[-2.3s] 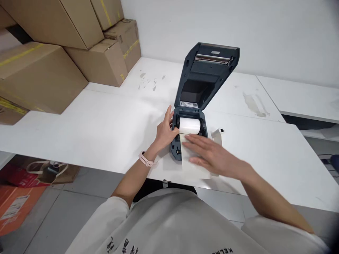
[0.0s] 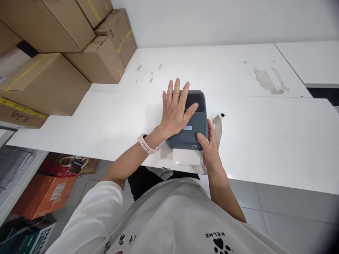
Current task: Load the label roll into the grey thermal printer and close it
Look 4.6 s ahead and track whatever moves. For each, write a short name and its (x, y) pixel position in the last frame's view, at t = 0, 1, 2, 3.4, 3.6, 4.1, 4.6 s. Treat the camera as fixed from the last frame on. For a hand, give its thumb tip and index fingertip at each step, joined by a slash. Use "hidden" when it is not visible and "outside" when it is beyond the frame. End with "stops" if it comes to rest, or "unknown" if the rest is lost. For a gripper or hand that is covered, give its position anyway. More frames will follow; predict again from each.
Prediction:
grey thermal printer's hinged lid: (188, 120) (187, 119) (185, 119) (190, 57) (191, 55) stops
wide white label roll: hidden hidden hidden (184, 114) (184, 114) (186, 112) (217, 90)
small narrow white label roll: (220, 118) (220, 118) (220, 118) (220, 118) (220, 118) (220, 118) (212, 114)
left hand: (198, 105)/(192, 81) (188, 105)/(180, 87) (183, 155)/(169, 163) (168, 120)/(167, 108) (169, 119)/(168, 110) (169, 120)/(170, 111) (168, 120)/(171, 109)
right hand: (198, 132)/(209, 116) (198, 133)/(209, 117) (186, 127)/(206, 105) (200, 39)/(221, 6) (181, 88)/(179, 80) (189, 121)/(174, 91) (211, 101)/(213, 71)

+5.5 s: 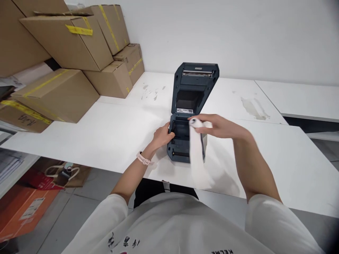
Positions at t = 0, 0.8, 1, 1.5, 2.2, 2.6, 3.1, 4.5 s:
grey thermal printer's hinged lid: (194, 87) (194, 87) (194, 87) (194, 87) (187, 134) (187, 135) (194, 86) (194, 86)
small narrow white label roll: (195, 124) (183, 135) stops
left hand: (172, 134)/(174, 124) (177, 132)/(174, 124) (178, 131)/(175, 122) (179, 132)/(174, 122) (181, 137)/(170, 121) (170, 152)/(170, 157) (190, 165)/(187, 178) (174, 133)/(171, 115)
right hand: (196, 130)/(189, 122) (185, 160)/(180, 149) (185, 160)/(180, 149) (219, 84)/(212, 72) (196, 149)/(189, 135) (197, 148)/(188, 138) (196, 148)/(187, 143) (188, 114)/(182, 114)

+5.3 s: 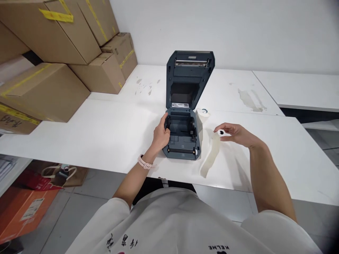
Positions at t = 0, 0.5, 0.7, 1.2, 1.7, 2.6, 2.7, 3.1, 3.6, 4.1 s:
grey thermal printer's hinged lid: (189, 78) (189, 78) (189, 78) (189, 78) (189, 78) (189, 78) (189, 78) (189, 78) (189, 78) (191, 99)
wide white label roll: (204, 114) (204, 114) (198, 116) (180, 123) (181, 124) stops
left hand: (170, 128)/(168, 112) (170, 128)/(166, 111) (169, 129)/(165, 111) (169, 130)/(164, 112) (168, 130)/(164, 112) (167, 129)/(167, 114) (167, 128)/(166, 113) (186, 156)/(181, 133) (187, 169)/(183, 148) (179, 153)/(184, 149)
right hand: (218, 140)/(215, 134) (203, 123)/(201, 111) unknown

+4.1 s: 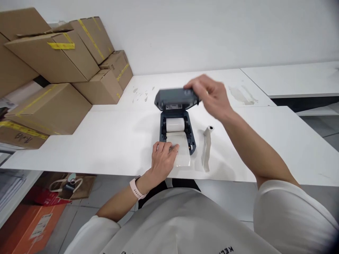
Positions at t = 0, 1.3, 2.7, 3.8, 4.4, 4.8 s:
grey thermal printer's hinged lid: (177, 99) (175, 129) (176, 130) (177, 128) (175, 82) (175, 82)
left hand: (174, 149)/(178, 145) (184, 150)/(181, 134) (176, 159)/(175, 173) (160, 144)/(158, 132) (163, 130)/(161, 120) (162, 130)/(162, 120)
right hand: (194, 84)/(183, 91) (183, 135)/(175, 130) (180, 139)/(176, 135) (193, 140)/(194, 123) (180, 77)/(188, 53) (173, 132)/(167, 119)

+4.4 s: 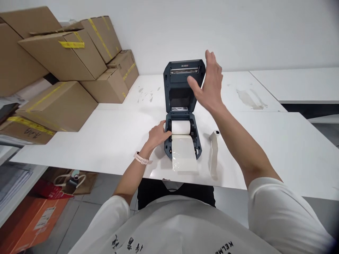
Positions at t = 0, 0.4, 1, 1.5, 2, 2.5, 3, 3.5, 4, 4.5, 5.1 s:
grey thermal printer's hinged lid: (183, 85) (184, 85) (184, 85) (184, 85) (184, 85) (184, 85) (184, 85) (184, 85) (184, 85) (186, 118) (183, 132)
wide white label roll: (181, 128) (180, 127) (212, 101) (209, 112) stops
small narrow white label roll: (216, 134) (216, 134) (216, 134) (216, 134) (184, 121) (177, 130) (178, 132) (179, 131) (179, 134) stops
left hand: (168, 133)/(167, 122) (167, 133)/(167, 122) (167, 133)/(167, 122) (167, 133)/(167, 121) (167, 133)/(167, 122) (167, 133)/(168, 122) (173, 130)/(169, 122) (175, 129)/(169, 121) (176, 129)/(169, 121) (158, 118)/(151, 110) (176, 140)/(168, 130)
right hand: (190, 80)/(199, 56) (178, 135)/(172, 121) (208, 108)/(210, 93) (221, 127)/(217, 118) (187, 127)/(183, 125) (182, 143)/(176, 138) (183, 159)/(178, 147) (183, 161)/(178, 147) (209, 93)/(213, 74) (203, 108)/(194, 111) (195, 144)/(185, 134)

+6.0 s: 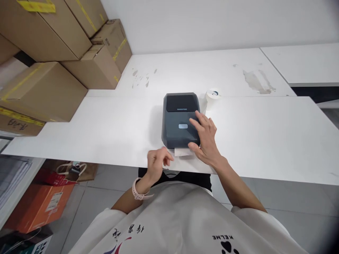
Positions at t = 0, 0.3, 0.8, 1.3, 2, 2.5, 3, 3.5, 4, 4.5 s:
grey thermal printer's hinged lid: (182, 120) (183, 105) (183, 61) stops
wide white label roll: (213, 97) (213, 97) (213, 97) (213, 97) (213, 97) (210, 91) (174, 109) (171, 114) (174, 114) (176, 114)
small narrow white label roll: (177, 122) (177, 122) (177, 122) (177, 119) (222, 116) (218, 119) stops
left hand: (171, 147)/(175, 162) (146, 119)/(152, 121) (174, 120)/(165, 100) unknown
right hand: (186, 140)/(184, 121) (206, 107)/(204, 71) outside (180, 119)/(173, 118) (220, 120)/(220, 113) (207, 96)/(207, 90) (176, 119)/(176, 109) (174, 129)/(169, 120) (174, 161)/(166, 137) (169, 163)/(163, 136)

